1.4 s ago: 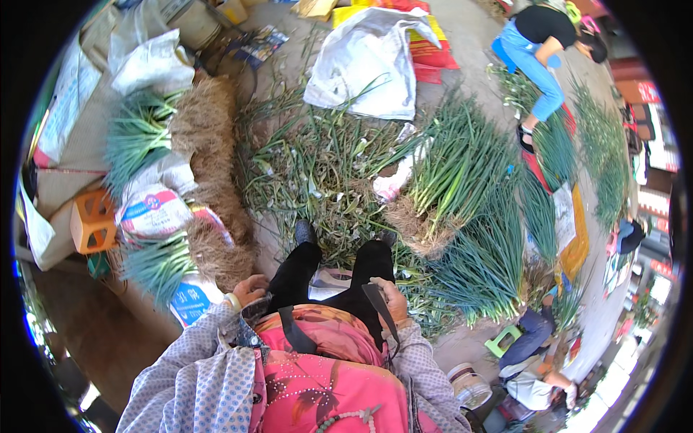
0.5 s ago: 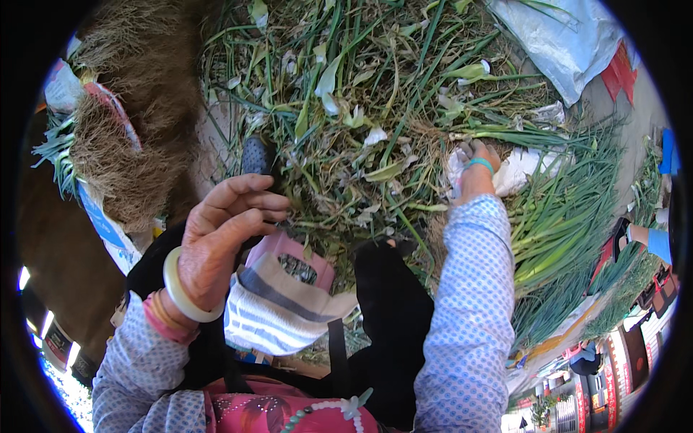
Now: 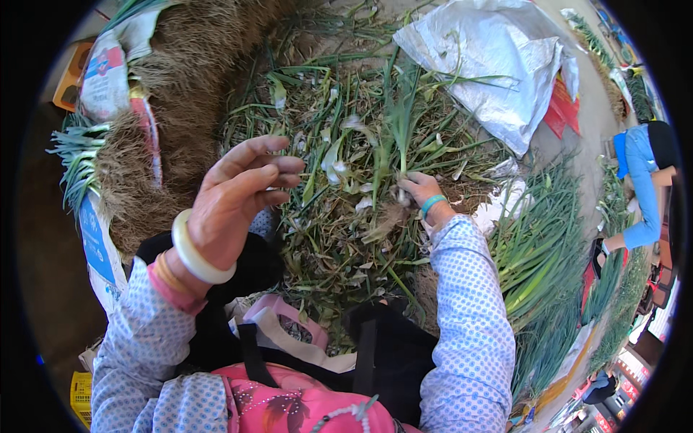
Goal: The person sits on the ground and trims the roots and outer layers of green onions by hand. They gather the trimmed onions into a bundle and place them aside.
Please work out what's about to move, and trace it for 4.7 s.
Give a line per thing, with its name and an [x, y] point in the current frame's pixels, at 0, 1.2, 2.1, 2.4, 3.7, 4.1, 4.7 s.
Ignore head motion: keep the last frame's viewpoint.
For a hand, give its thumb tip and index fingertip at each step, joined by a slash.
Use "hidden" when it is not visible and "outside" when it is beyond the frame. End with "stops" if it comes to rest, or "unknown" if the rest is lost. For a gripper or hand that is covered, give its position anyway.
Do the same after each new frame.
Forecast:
slender green onion: [402, 152] [332, 176] [269, 142] [272, 155] [259, 140] [258, 138] [279, 155]
left hand: [271, 168]/[284, 143] [348, 267]/[388, 228] [281, 138]/[302, 140] [296, 166]/[310, 148] [286, 159]/[292, 142] [284, 150]/[280, 144] [306, 181]/[313, 174]
right hand: [398, 180]/[398, 179] [367, 261]/[369, 241] [342, 262]/[347, 233] [358, 252]/[357, 250] [347, 256]/[357, 249] [424, 238]/[421, 239] [349, 243]/[352, 227]

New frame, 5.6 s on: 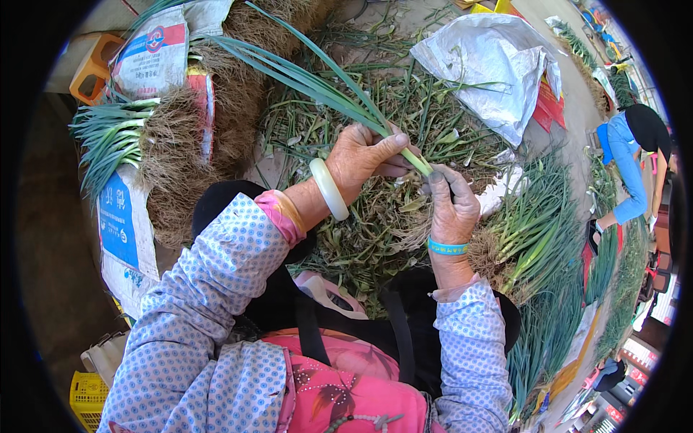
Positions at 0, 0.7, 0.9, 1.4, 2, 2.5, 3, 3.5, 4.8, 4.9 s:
slender green onion: [374, 122] [350, 109] [368, 119] [362, 119] [365, 119] [362, 120] [347, 124] [360, 120] [311, 107] [305, 103]
left hand: [404, 135]/[409, 143] [375, 111]/[375, 119] [389, 124]/[388, 132] [387, 125]/[387, 134] [389, 128]/[386, 135] [387, 129]/[384, 134] [371, 123]/[371, 138] [388, 131]/[379, 139] [313, 91]/[319, 96] [312, 91]/[318, 96]
right hand: [435, 173]/[431, 169] [483, 172]/[480, 162] [429, 177]/[429, 167] [436, 175]/[433, 166] [418, 190]/[416, 186] [419, 188]/[423, 184] [458, 171]/[459, 168] [411, 191]/[415, 180] [515, 229]/[517, 223] [508, 234]/[512, 229]

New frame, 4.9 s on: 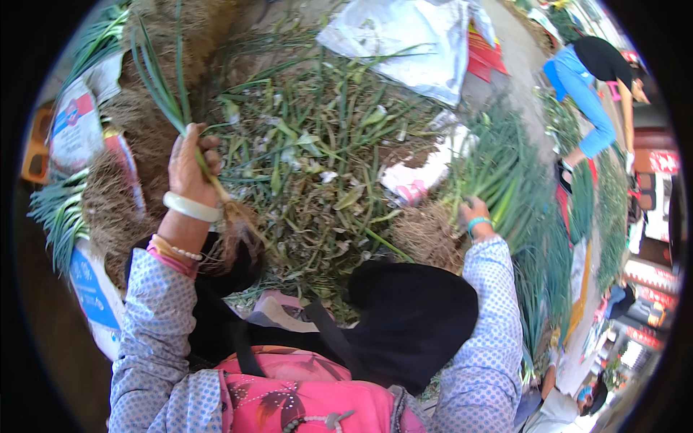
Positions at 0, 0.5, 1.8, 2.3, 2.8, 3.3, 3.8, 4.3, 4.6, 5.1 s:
slender green onion: [189, 141] [186, 140] [220, 130] [199, 126] [232, 134] [216, 128] [263, 158] [267, 167] [248, 159] [217, 147]
medium green onion: [482, 186] [466, 167] [242, 141] [232, 136] [250, 137] [240, 139] [288, 157] [288, 167] [269, 159] [233, 160]
left hand: [191, 127]/[200, 128] [191, 124]/[193, 126] [247, 130]/[241, 123] [222, 120]/[223, 116] [257, 136]/[254, 131] [234, 132]/[234, 127] [284, 174]/[292, 143] [286, 182]/[295, 153] [262, 172]/[286, 137] [225, 136]/[254, 115]
right hand: [461, 199]/[465, 191] [460, 188]/[456, 186] [296, 233]/[289, 237] [324, 239]/[313, 234] [285, 219]/[271, 190] [283, 280]/[272, 268] [315, 168]/[312, 154] [404, 125]/[403, 118] [321, 176]/[314, 163] [294, 233]/[291, 228]

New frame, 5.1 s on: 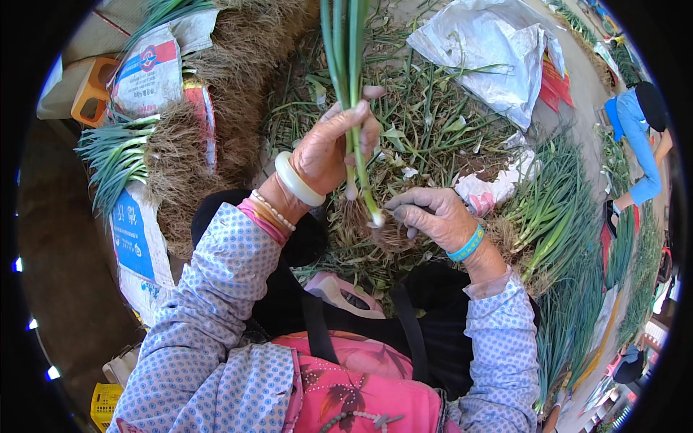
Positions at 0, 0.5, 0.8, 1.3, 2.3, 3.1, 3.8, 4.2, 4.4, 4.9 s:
slender green onion: [345, 114] [289, 96] [317, 108] [336, 119] [372, 132] [252, 182] [261, 184] [264, 188] [254, 196] [258, 200]
medium green onion: [356, 130] [315, 118] [336, 115] [366, 130] [375, 150] [267, 211] [271, 204] [271, 211] [260, 218] [262, 221]
left hand: [363, 105]/[383, 95] [303, 69]/[320, 64] [327, 85]/[337, 85] [351, 98]/[358, 104] [384, 117]/[392, 118] [279, 174]/[295, 155] [283, 183]/[293, 176] [275, 186]/[286, 178] [268, 190]/[278, 181] [268, 189]/[280, 180]
right hand: [398, 213]/[391, 209] [448, 201]/[447, 197] [436, 178]/[436, 164] [420, 201]/[423, 197] [517, 272]/[528, 270] [418, 328]/[425, 317] [512, 295]/[516, 287] [509, 284]/[510, 279] [505, 274]/[505, 271] [496, 266]/[491, 267]

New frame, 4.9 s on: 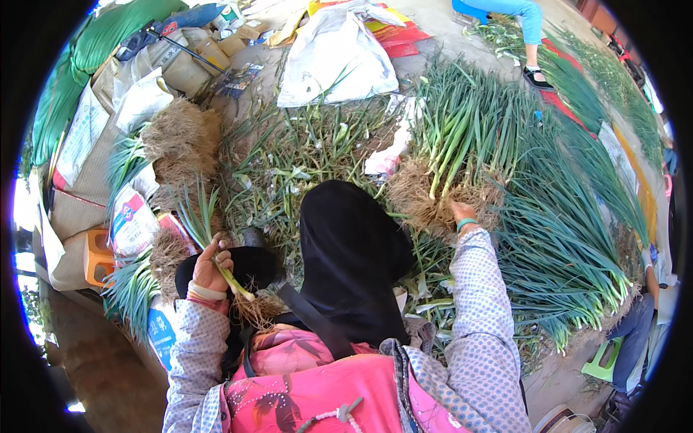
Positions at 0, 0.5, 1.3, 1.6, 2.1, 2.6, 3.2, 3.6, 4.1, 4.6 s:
slender green onion: [210, 251] [209, 247] [215, 239] [203, 227] [207, 188] [217, 178] [230, 181] [212, 181] [217, 177] [221, 176]
medium green onion: [219, 263] [217, 260] [225, 252] [214, 241] [213, 196] [225, 181] [239, 181] [219, 183] [225, 181] [227, 179]
thick green onion: [453, 168] [462, 161] [535, 200] [391, 101] [206, 168] [211, 159] [215, 161] [215, 160] [206, 160] [209, 161]
left hand: [211, 242]/[217, 234] [215, 238]/[219, 230] [217, 229]/[220, 218] [207, 219]/[209, 206] [200, 172]/[213, 148] [214, 159]/[217, 150] [229, 155]/[235, 156] [202, 160]/[209, 155] [215, 154]/[225, 147] [228, 157]/[229, 141]
right hand: [448, 200]/[451, 205] [457, 207]/[464, 200] [516, 254]/[513, 222] [424, 186]/[418, 150] [270, 200]/[256, 187] [357, 112]/[351, 103] [286, 134]/[281, 137] [345, 131]/[346, 115] [268, 182]/[269, 184] [281, 174]/[281, 169]

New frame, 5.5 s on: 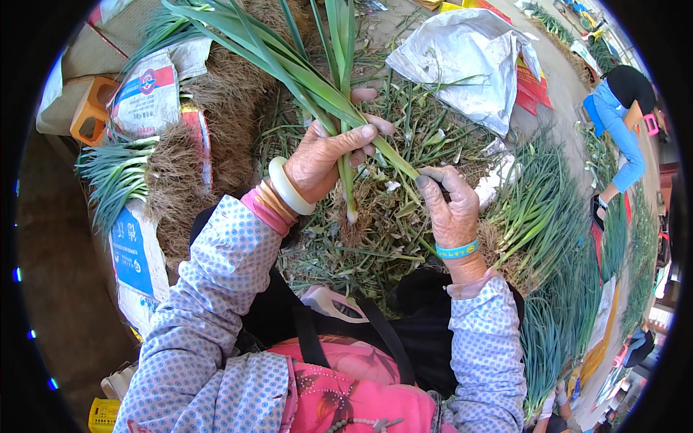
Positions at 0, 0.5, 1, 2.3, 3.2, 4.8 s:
slender green onion: [338, 146] [334, 142] [343, 141] [346, 150] [318, 130] [341, 150]
medium green onion: [345, 157] [343, 153] [352, 152] [354, 161] [324, 144] [349, 161]
thick green onion: [363, 128] [359, 126] [370, 133] [370, 134] [344, 112] [357, 129]
left hand: [373, 128]/[372, 97] [371, 131]/[372, 100] [384, 144]/[388, 119] [386, 142]/[383, 137] [319, 97]/[328, 101] [360, 122]/[367, 119]
right hand: [423, 177]/[421, 175] [425, 171]/[418, 170] [407, 204]/[413, 194] [412, 204]/[414, 201] [443, 187]/[442, 187] [440, 183]/[444, 163]

